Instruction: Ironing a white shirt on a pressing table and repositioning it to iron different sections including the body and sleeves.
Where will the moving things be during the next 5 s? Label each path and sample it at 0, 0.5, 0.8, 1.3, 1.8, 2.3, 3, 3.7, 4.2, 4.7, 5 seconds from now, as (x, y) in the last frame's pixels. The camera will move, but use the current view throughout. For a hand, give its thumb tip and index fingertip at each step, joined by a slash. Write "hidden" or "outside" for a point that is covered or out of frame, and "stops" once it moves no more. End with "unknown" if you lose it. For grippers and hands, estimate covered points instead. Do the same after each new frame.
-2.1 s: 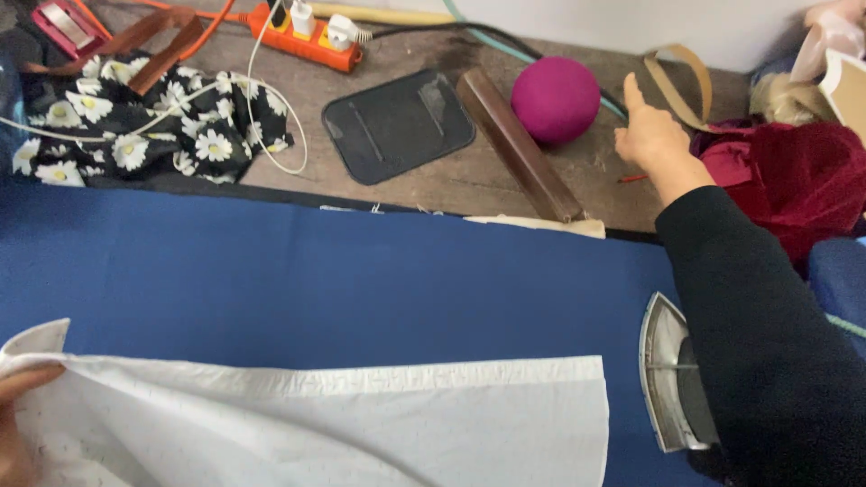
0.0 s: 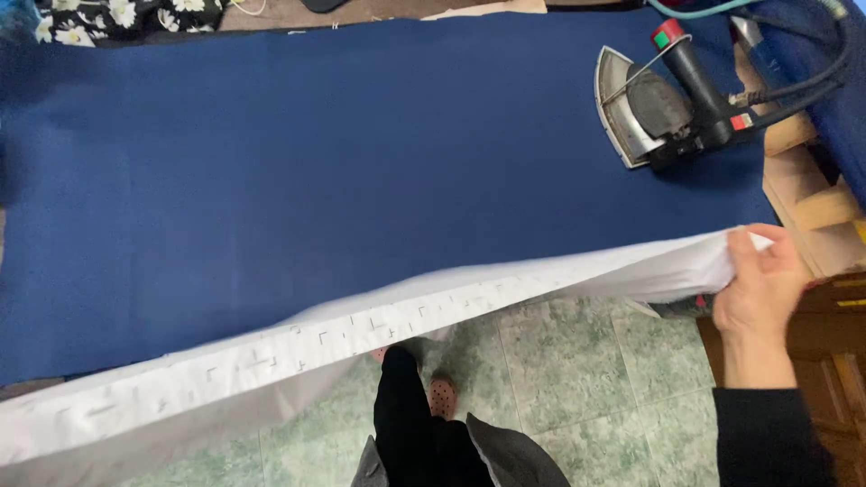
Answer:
white patterned shirt: (365, 338) (347, 239) (337, 185) (338, 218) (342, 189) (337, 195) (348, 205) (348, 205) (347, 206) (354, 219) (361, 223)

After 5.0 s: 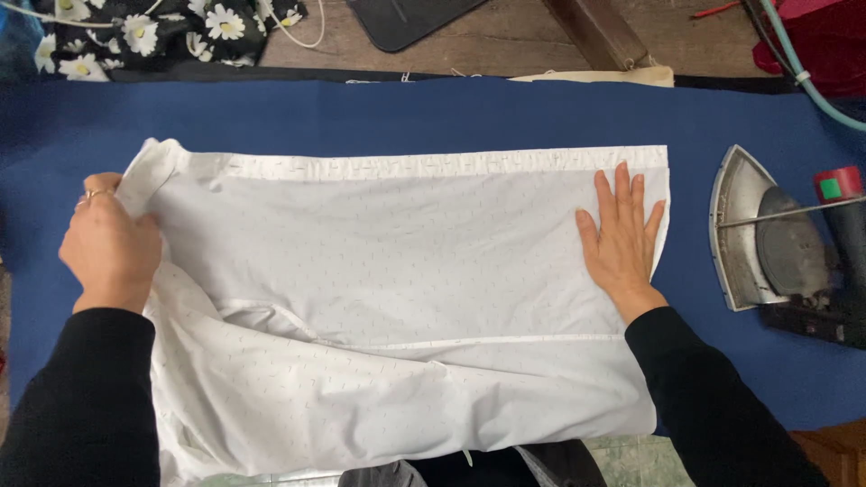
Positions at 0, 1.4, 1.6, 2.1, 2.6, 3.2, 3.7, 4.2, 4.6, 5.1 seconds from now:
white patterned shirt: (399, 304) (367, 306) stops
steam iron with black handle: (792, 246) (810, 260) (805, 260) (603, 300) (627, 303) (568, 307) (439, 311) (334, 295) (423, 300) (641, 279)
left hand: (140, 221)/(120, 190) (350, 313)/(337, 304) (339, 318)/(325, 306) (335, 329)/(322, 326) (341, 340)/(325, 314) (323, 340)/(302, 316) (294, 337)/(274, 295) (174, 341)/(166, 302) (278, 266)/(270, 236) (383, 238)/(360, 196)
right hand: (583, 212)/(599, 172) (821, 209)/(802, 231) (808, 206)/(813, 236) (576, 330)/(607, 313) (613, 332)/(638, 293) (539, 342)/(579, 313) (379, 353)/(434, 321) (250, 333)/(307, 314) (358, 338)/(417, 316) (606, 301)/(644, 282)

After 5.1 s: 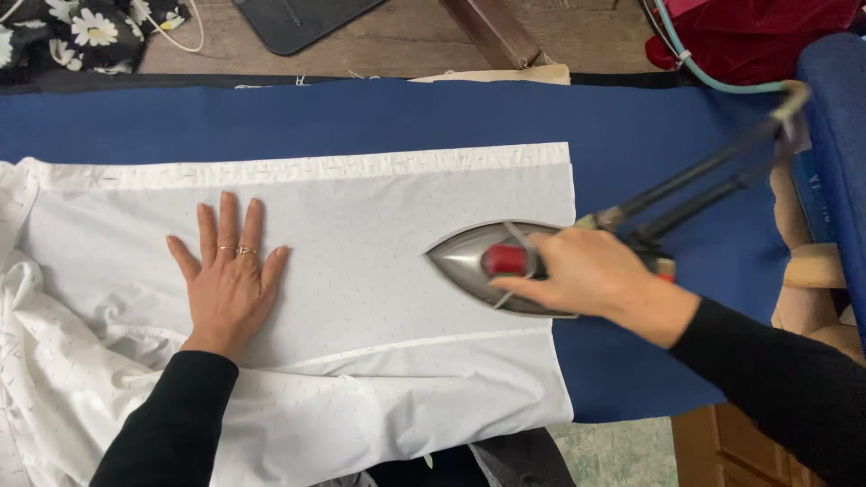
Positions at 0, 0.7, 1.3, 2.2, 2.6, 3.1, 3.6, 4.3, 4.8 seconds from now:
steam iron with black handle: (534, 268) (518, 253) (308, 232) (423, 210) (558, 183) (527, 179) (389, 174) (145, 170) (151, 171)
left hand: (283, 244)/(257, 202) (261, 244)/(244, 198) (98, 217)/(83, 175) (282, 205)/(257, 166) (284, 204)/(258, 165) (285, 206)/(258, 164) (195, 203)/(159, 167) (41, 234)/(34, 223) (24, 197)/(24, 168)
right hand: (499, 292)/(541, 270) (476, 272)/(524, 256) (219, 242)/(299, 243) (368, 222)/(428, 212) (529, 187)/(568, 170) (498, 185)/(536, 162) (333, 192)/(393, 170) (26, 182)/(127, 163) (24, 172)/(116, 162)

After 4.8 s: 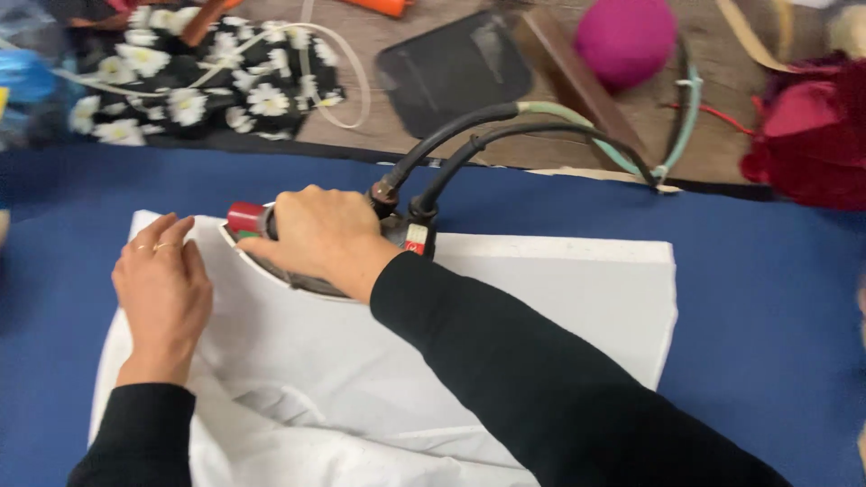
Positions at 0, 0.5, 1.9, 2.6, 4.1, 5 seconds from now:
white patterned shirt: (365, 365) (365, 365) (366, 404) (367, 415) (350, 415) (346, 438)
steam iron with black handle: (322, 246) (554, 283) (306, 327) (248, 343) (280, 358) (202, 349)
left hand: (185, 248)/(190, 221) (223, 247)/(222, 226) (167, 283)/(131, 275) (179, 442)/(207, 405) (89, 354)/(93, 358) (123, 336)/(120, 339)
right hand: (234, 244)/(290, 233) (480, 278)/(536, 284) (272, 302)/(344, 303) (218, 300)/(293, 312) (251, 394)/(316, 353) (149, 394)/(226, 348)

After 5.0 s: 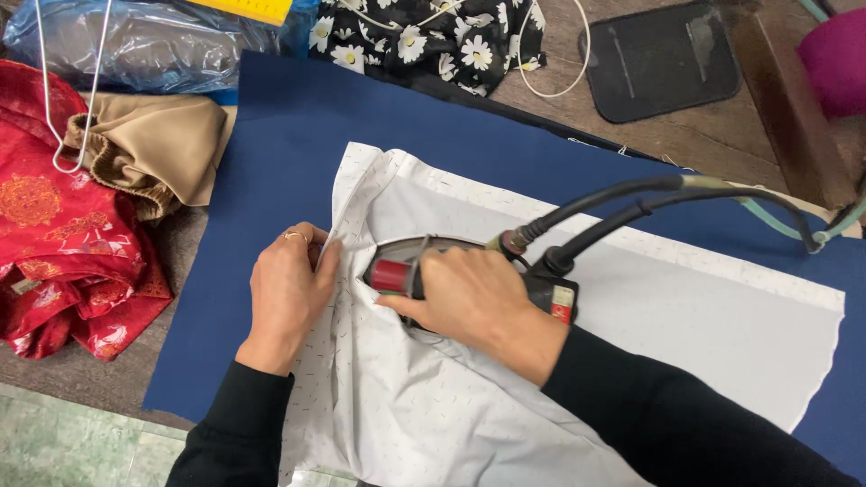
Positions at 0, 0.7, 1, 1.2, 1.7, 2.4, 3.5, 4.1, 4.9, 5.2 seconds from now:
white patterned shirt: (501, 392) (511, 358) (507, 355) (502, 350) (499, 365) (496, 336) (535, 371) outside outside hidden
steam iron with black handle: (463, 281) (474, 248) (493, 253) (501, 255) (461, 213) (632, 305) outside stops
left hand: (334, 250)/(327, 252) (338, 250)/(331, 256) (339, 250)/(331, 256) (341, 251)/(332, 260) (344, 249)/(325, 262) (352, 223)/(331, 196) (329, 283)/(331, 261) outside unknown
right hand: (385, 307)/(438, 284) (423, 232)/(476, 233) (445, 225)/(492, 242) (457, 226)/(501, 245) (420, 164)/(464, 181) (596, 266)/(635, 305) outside outside outside outside

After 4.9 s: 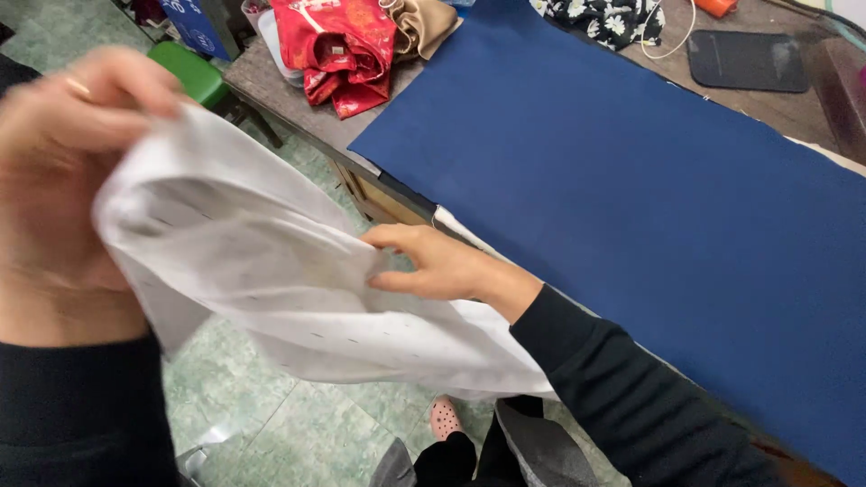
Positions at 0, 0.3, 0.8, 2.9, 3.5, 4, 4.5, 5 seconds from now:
white patterned shirt: (298, 277) (178, 226) (288, 182) (485, 130) (587, 118) (618, 72) (568, 95) (554, 111)
left hand: (132, 124)/(164, 110) (123, 87)/(151, 54) (192, 29)/outside outside (640, 204)/(650, 199) (648, 112)/(640, 121) (629, 164)/(655, 164) (692, 225)/(677, 227)
right hand: (372, 282)/(349, 258) (410, 259)/(411, 258) (396, 285)/(401, 246) (853, 192)/(847, 200) (806, 340)/(811, 340) (859, 256)/(849, 239) outside outside

